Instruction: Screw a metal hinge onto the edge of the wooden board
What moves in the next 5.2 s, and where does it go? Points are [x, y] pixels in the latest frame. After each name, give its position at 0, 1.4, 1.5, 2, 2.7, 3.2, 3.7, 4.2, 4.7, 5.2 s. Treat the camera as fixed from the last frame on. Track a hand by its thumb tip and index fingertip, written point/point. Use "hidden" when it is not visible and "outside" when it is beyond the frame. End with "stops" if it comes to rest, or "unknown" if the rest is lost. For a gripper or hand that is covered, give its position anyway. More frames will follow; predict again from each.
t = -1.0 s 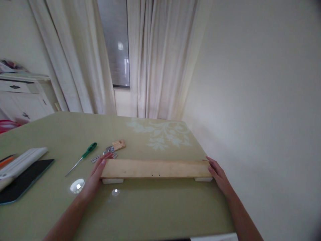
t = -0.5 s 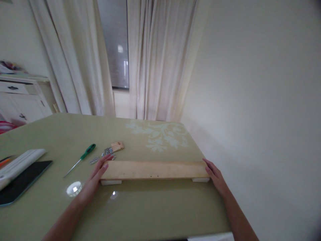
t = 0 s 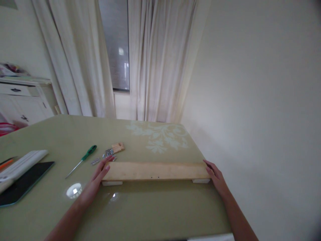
small metal hinge: [95, 162] [97, 162] [96, 163] [100, 166] [90, 158] [158, 181] [159, 186] [157, 181] [156, 179] [156, 178]
left hand: [108, 164]/[112, 157] [94, 164]/[92, 165] [94, 164]/[93, 166] [96, 166]/[96, 167] [86, 161]/[86, 159] [149, 184]/[156, 182] [153, 189]/[158, 187] [150, 187]/[156, 182] [150, 183]/[155, 180] [151, 181]/[153, 180]
right hand: [206, 166]/[203, 161] [207, 166]/[204, 161] [207, 166]/[204, 162] [207, 166]/[203, 162] [215, 163]/[211, 160] [158, 187]/[158, 177] [161, 191]/[159, 185] [161, 188]/[156, 182] [160, 189]/[159, 178] [162, 186]/[160, 180]

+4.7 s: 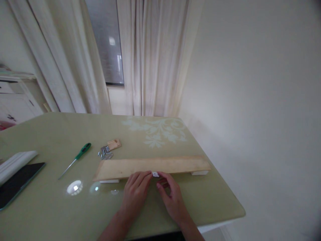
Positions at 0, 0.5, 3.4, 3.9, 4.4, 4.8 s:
green-handled screwdriver: [78, 157] [78, 157] [78, 157] [78, 159] [92, 144] [159, 147]
left hand: [148, 179]/[153, 175] [149, 176]/[151, 175] [73, 168]/[64, 173] [78, 165]/[71, 172] [88, 145]/[91, 154] [157, 157]/[153, 167]

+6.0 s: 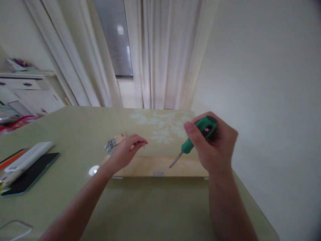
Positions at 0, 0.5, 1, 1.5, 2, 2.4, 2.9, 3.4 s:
green-handled screwdriver: [186, 149] [184, 146] [181, 147] [177, 148] [157, 155] [155, 153] [152, 157] [155, 159]
small metal screw: [144, 146] [155, 173] [155, 173] [155, 173] [156, 173] [155, 174] [155, 175] hidden
left hand: [142, 142]/[145, 144] [155, 167]/[156, 172] [155, 169]/[157, 172] [156, 173]/[159, 175] [154, 173]/[155, 173] [153, 173]/[153, 175] [157, 178]/[154, 174] [156, 177]/[155, 174]
right hand: [185, 122]/[192, 132] [183, 120]/[190, 129] [179, 123]/[187, 132] [174, 126]/[183, 134] [149, 144]/[158, 143] [148, 148]/[153, 142] [153, 148]/[141, 141] [148, 152]/[142, 142]

